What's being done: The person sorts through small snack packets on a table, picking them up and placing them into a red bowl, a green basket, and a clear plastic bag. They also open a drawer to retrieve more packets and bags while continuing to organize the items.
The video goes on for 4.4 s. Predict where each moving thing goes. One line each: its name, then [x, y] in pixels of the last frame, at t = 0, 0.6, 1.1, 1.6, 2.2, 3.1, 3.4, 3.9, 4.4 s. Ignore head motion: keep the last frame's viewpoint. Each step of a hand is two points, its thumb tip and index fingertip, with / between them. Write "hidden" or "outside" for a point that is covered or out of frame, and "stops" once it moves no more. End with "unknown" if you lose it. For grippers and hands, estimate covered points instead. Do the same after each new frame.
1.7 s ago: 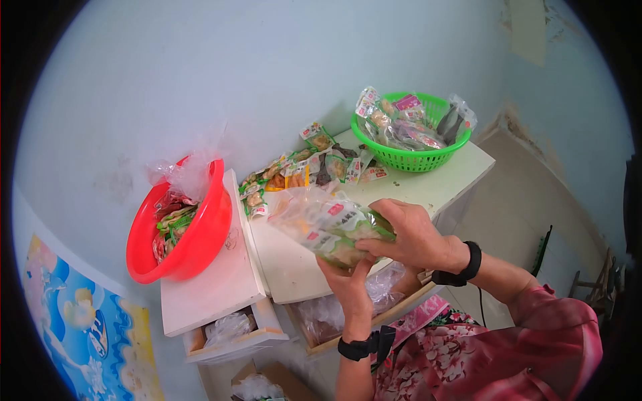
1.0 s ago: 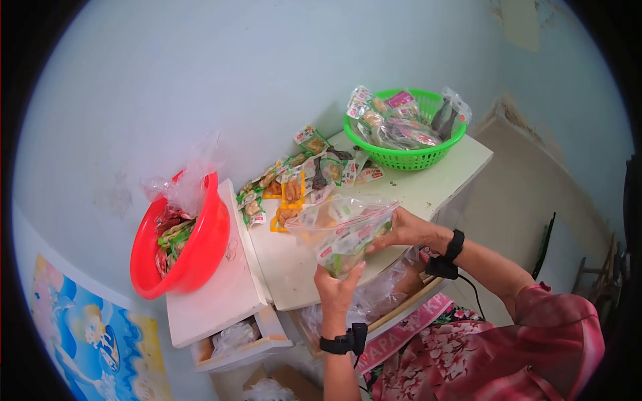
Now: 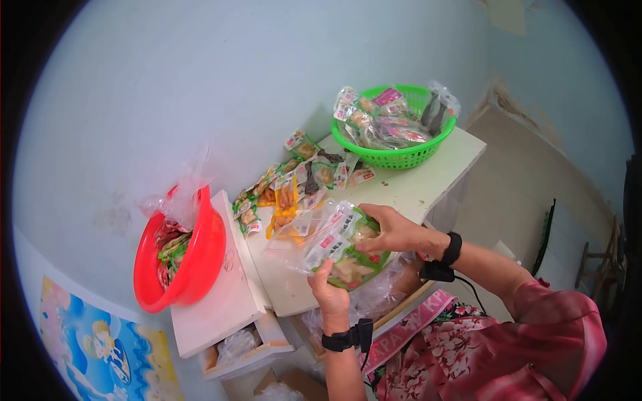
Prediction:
clear zip bag of green snack packets: [336, 246] [342, 252] [346, 242] [343, 234] [336, 236] [339, 258] [331, 255] [341, 256] [333, 260]
left hand: [328, 262]/[316, 245] [335, 258]/[326, 247] [358, 253]/[341, 239] [348, 259]/[331, 242] [348, 257]/[328, 239] [354, 262]/[337, 248] [352, 262]/[332, 245] [355, 263]/[331, 242] [353, 261]/[321, 243]
right hand: [357, 249]/[350, 218] [359, 238]/[347, 219] [354, 221]/[351, 228] [356, 206]/[349, 210] [353, 214]/[346, 191] [301, 273]/[291, 256] [267, 248]/[261, 238] [331, 245]/[333, 240] [322, 248]/[319, 243]

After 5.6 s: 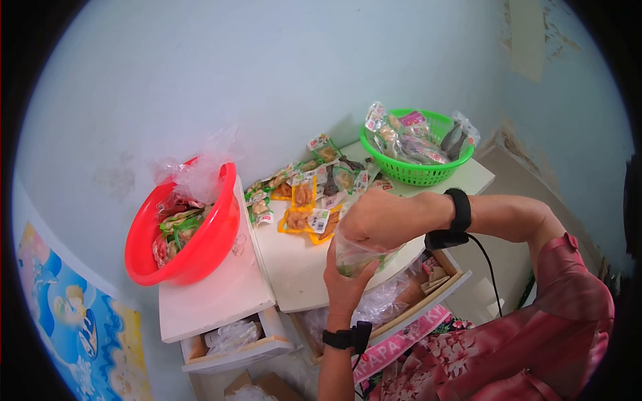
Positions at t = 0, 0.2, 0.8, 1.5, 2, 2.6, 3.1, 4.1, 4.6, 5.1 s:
clear zip bag of green snack packets: [361, 254] [361, 250] [371, 228] [375, 236] [375, 242] [378, 227] [379, 225] [374, 229] [392, 220] [394, 221]
left hand: [376, 262]/[342, 237] [376, 262]/[351, 243] [375, 258]/[360, 244] [373, 259]/[358, 245] [373, 263]/[355, 242] [365, 243]/[354, 234] [344, 232]/[345, 227] [334, 235]/[311, 217] [349, 230]/[339, 199] [339, 224]/[331, 219]
right hand: [364, 241]/[365, 236] [359, 242]/[359, 237] [405, 238]/[369, 169] [398, 232]/[377, 200] [383, 227]/[379, 218] [395, 213]/[376, 188] [399, 204]/[392, 205] [388, 206]/[396, 210] [408, 195]/[399, 182] [409, 184]/[406, 184]

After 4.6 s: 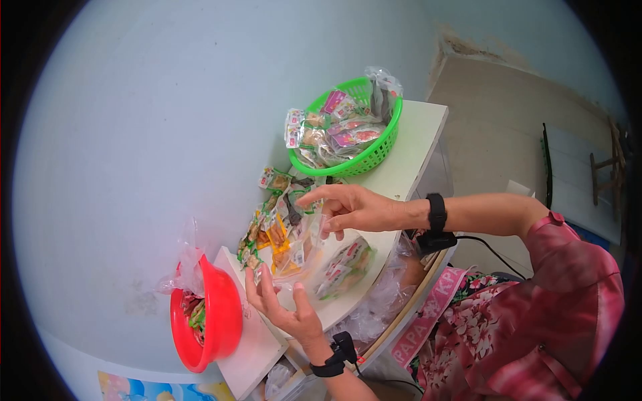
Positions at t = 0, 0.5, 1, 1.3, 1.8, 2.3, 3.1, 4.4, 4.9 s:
clear zip bag of green snack packets: [323, 258] [324, 260] [321, 260] [320, 261] [322, 277] [314, 266] [330, 262] [299, 133] [316, 108]
left hand: [292, 284]/[267, 268] [282, 283]/[272, 284] [274, 285]/[261, 276] [265, 289]/[263, 291] [263, 287]/[265, 291] [263, 289]/[265, 290] [292, 279]/[285, 277] [263, 142]/[268, 141] [294, 112]/[292, 116]
right hand: [326, 227]/[312, 219] [313, 225]/[315, 221] [311, 222]/[303, 216] [313, 220]/[302, 210] [279, 280]/[280, 266] [312, 219]/[315, 218] [335, 229]/[342, 227] [376, 230]/[378, 231] [377, 229]/[377, 232]

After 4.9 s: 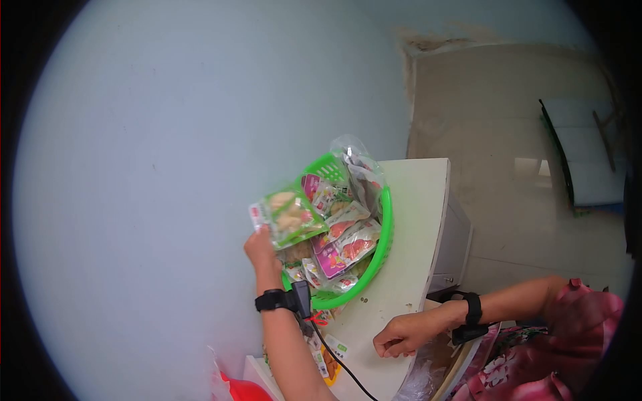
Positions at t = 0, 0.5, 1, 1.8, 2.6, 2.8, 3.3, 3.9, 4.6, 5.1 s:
clear zip bag: hidden hidden hidden [408, 390] outside outside outside outside outside outside
left hand: [266, 224]/[267, 225] [291, 309]/[282, 293] outside outside outside outside outside outside outside outside
right hand: [389, 357]/[390, 356] [388, 357]/[387, 356] [383, 357]/[383, 356] [430, 374]/[427, 371] [419, 388]/[411, 390] [418, 396]/[410, 398] [436, 375]/[427, 370] outside/[386, 399] [393, 398]/[400, 397] [370, 376]/[366, 370]

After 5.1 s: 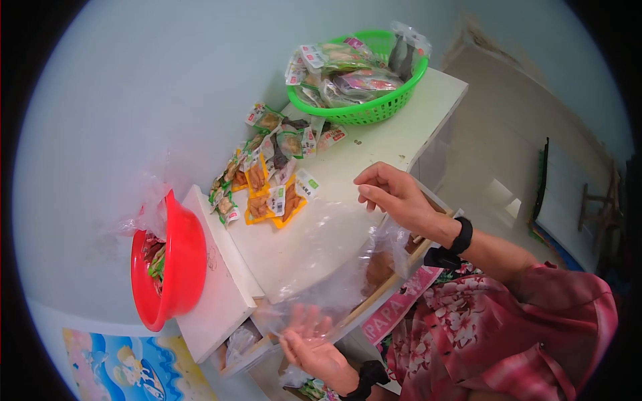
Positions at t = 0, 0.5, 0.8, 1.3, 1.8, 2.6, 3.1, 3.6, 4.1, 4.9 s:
clear zip bag: [323, 266] [282, 248] [305, 220] [288, 225] [264, 232] [276, 237] [297, 237] [339, 202] stops
yellow snack packet with barcode: [265, 205] [265, 205] [265, 205] [265, 205] [265, 205] [265, 205] [265, 205] [265, 205] [269, 198] [248, 177]
yellow snack packet with white top: [294, 197] [294, 197] [294, 197] [294, 197] [294, 197] [294, 197] [294, 197] [294, 197] [298, 193] [258, 176]
left hand: [282, 334]/[298, 326] [335, 246]/[324, 241] [392, 253]/[380, 238] [308, 247]/[288, 232] [312, 250]/[287, 236] [311, 260]/[282, 246] [310, 263]/[279, 250] [292, 203]/[260, 193] [308, 211]/[275, 179] [245, 203]/[242, 204]
right hand: [361, 188]/[357, 184] [369, 225]/[365, 220] [378, 213]/[372, 207] [341, 252]/[356, 243] [343, 208]/[347, 203] [347, 209]/[338, 191] [351, 224]/[335, 201] [345, 217]/[333, 199] [350, 218]/[339, 207] [337, 218]/[329, 198]

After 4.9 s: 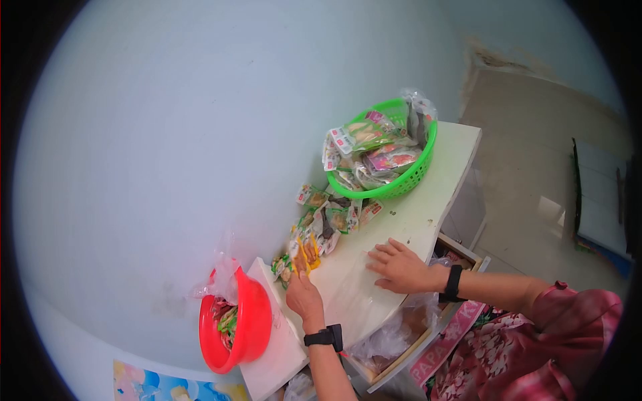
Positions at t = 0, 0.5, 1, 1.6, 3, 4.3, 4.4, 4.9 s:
clear zip bag: [351, 292] [351, 292] [351, 292] [351, 292] [365, 282] [323, 313] [318, 318] [313, 329]
yellow snack packet with barcode: [304, 253] [319, 296] [356, 290] [376, 229] [399, 226] stops
yellow snack packet with white top: [312, 252] [370, 299] [398, 300] [424, 249] [437, 246] [363, 301] [362, 302] [351, 323]
left hand: [302, 275]/[300, 275] [330, 314]/[324, 299] [345, 313]/[343, 304] [366, 252]/[364, 246] [395, 279]/[389, 285] [395, 300]/[393, 295] [394, 302]/[393, 299] [390, 310]/[387, 305]
right hand: [378, 282]/[371, 266] [373, 305]/[364, 294] [390, 303]/[390, 295] [438, 239]/[437, 241] [454, 234]/[449, 231] [380, 287]/[381, 284] [380, 289]/[383, 283] [379, 306]/[374, 303]

